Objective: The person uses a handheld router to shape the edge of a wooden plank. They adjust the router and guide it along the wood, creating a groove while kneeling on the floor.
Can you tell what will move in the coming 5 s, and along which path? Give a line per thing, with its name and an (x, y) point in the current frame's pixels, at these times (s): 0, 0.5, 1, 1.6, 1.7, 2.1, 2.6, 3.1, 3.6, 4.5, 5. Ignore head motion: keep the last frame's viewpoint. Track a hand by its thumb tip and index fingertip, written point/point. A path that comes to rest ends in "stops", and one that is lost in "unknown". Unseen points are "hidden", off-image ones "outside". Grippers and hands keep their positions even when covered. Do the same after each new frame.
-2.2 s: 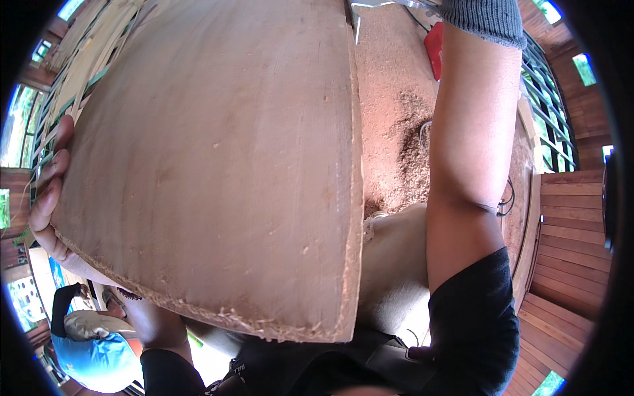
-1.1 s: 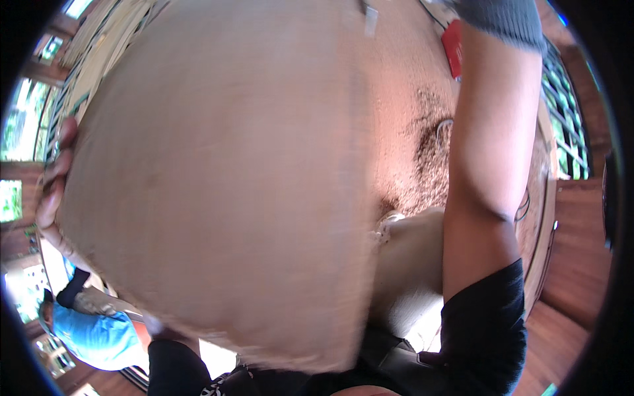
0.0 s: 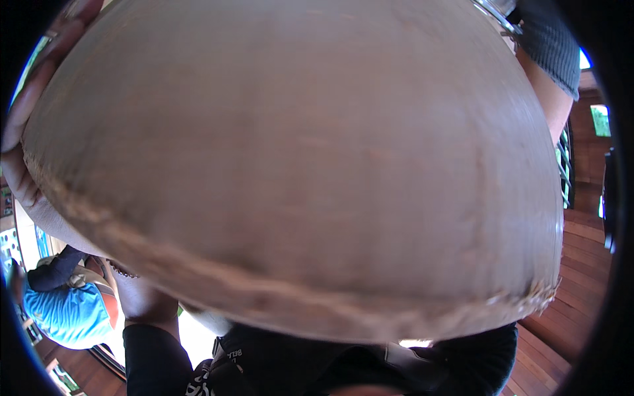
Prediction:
long wide wooden plank: (297, 148) (268, 148) (107, 92) (149, 81) (172, 88) (214, 130) (209, 136) (177, 134) (129, 109) (323, 71) (325, 63)
left hand: (65, 167)/(50, 102) (56, 141)/(51, 70) (36, 137)/(45, 81) unknown

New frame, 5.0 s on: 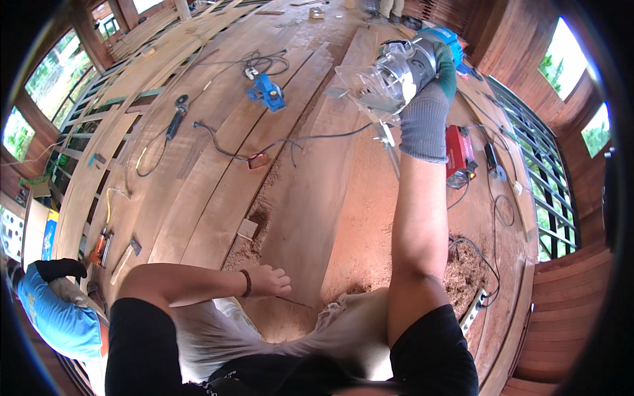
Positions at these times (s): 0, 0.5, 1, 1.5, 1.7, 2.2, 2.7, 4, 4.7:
long wide wooden plank: (315, 178) (316, 181) (276, 199) stops
blue and silver handheld router: (406, 69) (406, 72) (359, 71) (269, 103) (237, 114) (239, 114) (256, 122) (229, 109) (233, 109)
left hand: (278, 291)/(280, 288) (277, 290)/(280, 282) (325, 104)/(350, 116) (215, 109)/(248, 87) (202, 107)/(228, 90) (226, 104)/(209, 80) (242, 100)/(244, 83) (202, 116)/(221, 73) (220, 118)/(233, 80)
right hand: (441, 47)/(429, 42) (443, 67)/(425, 52) (368, 65)/(372, 56) (296, 145)/(289, 125) (302, 205)/(285, 200) (277, 132)/(277, 113) (278, 131)/(276, 124) (243, 156)/(242, 126) (243, 152)/(249, 128)

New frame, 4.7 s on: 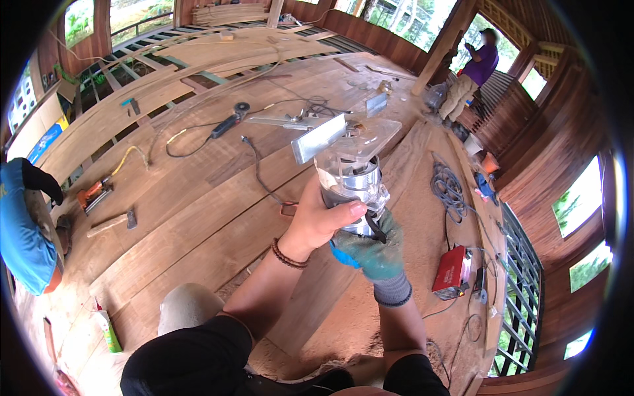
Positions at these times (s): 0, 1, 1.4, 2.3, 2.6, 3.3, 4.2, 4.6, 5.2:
blue and silver handheld router: (357, 193) (357, 186) (358, 190) (359, 190) (360, 190) (353, 191) (343, 184) (345, 183) (349, 189)
left hand: (363, 210)/(366, 165) (367, 202)/(365, 162) (366, 211)/(370, 167) (367, 213)/(369, 168) (369, 213)/(370, 167) (369, 202)/(356, 160) (365, 223)/(341, 159) (362, 211)/(343, 164) (365, 214)/(352, 170)
right hand: (342, 233)/(352, 211) (339, 231)/(351, 207) (342, 234)/(352, 209) (348, 229)/(355, 204) (347, 232)/(357, 205) (389, 227)/(397, 213) (381, 243)/(380, 232) (394, 230)/(393, 218) (392, 213)/(392, 191)

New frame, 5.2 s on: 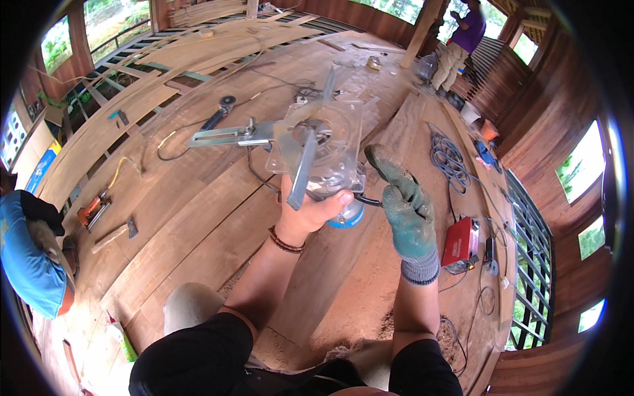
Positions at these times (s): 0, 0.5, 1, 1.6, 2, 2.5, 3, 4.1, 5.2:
long wide wooden plank: (329, 247) (329, 247) (329, 247) (329, 247) (329, 247) (329, 247) (329, 247) (376, 287) (241, 108)
blue and silver handheld router: (330, 170) (342, 184) (343, 192) (339, 191) (327, 166) (374, 168) (420, 171) (436, 227) (410, 173)
left hand: (349, 195)/(333, 149) (351, 218)/(343, 155) (340, 201)/(348, 154) (336, 196)/(350, 164) (335, 156)/(322, 140) (359, 169)/(372, 163) (396, 243)/(396, 235) (290, 337)/(316, 330) (205, 229)/(188, 184)
right hand: (381, 191)/(380, 167) (390, 190)/(359, 162) (378, 185)/(357, 156) (369, 184)/(355, 163) (377, 213)/(363, 203) (389, 186)/(380, 168) (436, 169)/(432, 157) (490, 172)/(479, 157) (423, 173)/(436, 157)

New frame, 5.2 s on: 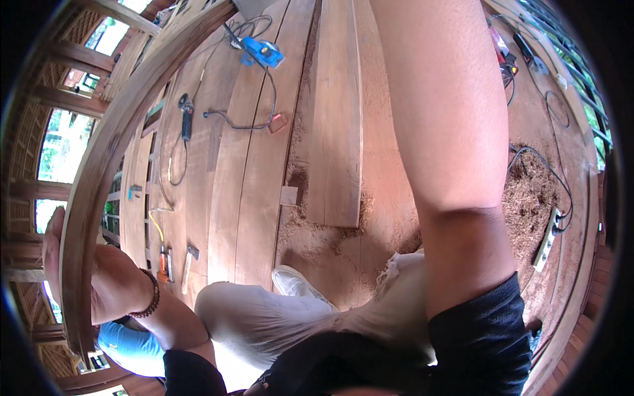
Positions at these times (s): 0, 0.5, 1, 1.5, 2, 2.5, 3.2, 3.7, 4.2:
long wide wooden plank: (107, 134) (110, 103) (95, 111) (85, 113) (84, 110) (81, 111) (92, 110) (98, 101) (101, 93)
blue and silver handheld router: (248, 8) outside outside (221, 4) (211, 7) (214, 5) (236, 6) stops
left hand: (66, 248)/(49, 237) (52, 257)/(40, 232) (49, 261)/(39, 239) (44, 261)/(37, 243) (46, 266)/(36, 248) (47, 271)/(37, 257) (50, 276)/(45, 256) (53, 275)/(37, 262) (51, 275)/(36, 262)
right hand: outside (238, 1)/outside (232, 8)/outside (224, 13)/outside (221, 16)/outside (218, 16)/outside (217, 17)/outside (220, 14)/outside (221, 12)/outside

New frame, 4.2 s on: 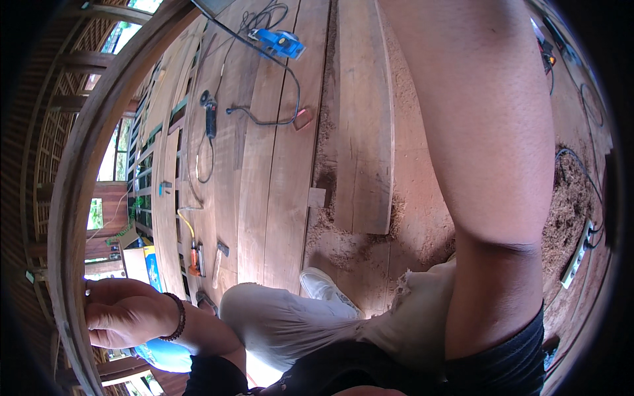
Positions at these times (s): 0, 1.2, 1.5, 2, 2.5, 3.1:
long wide wooden plank: (89, 139) (118, 136) (120, 134) (119, 134) (114, 129) (122, 125)
blue and silver handheld router: (212, 6) (179, 13) (180, 14) (181, 13) (191, 9) (194, 6)
left hand: (76, 317)/(61, 307) (85, 321)/(79, 299) (86, 322)/(82, 298) (87, 319)/(82, 298) (91, 319)/(83, 303) (88, 319)/(83, 297)
right hand: (195, 23)/outside (194, 19)/outside (195, 16)/outside (194, 12)/outside (193, 1)/outside outside

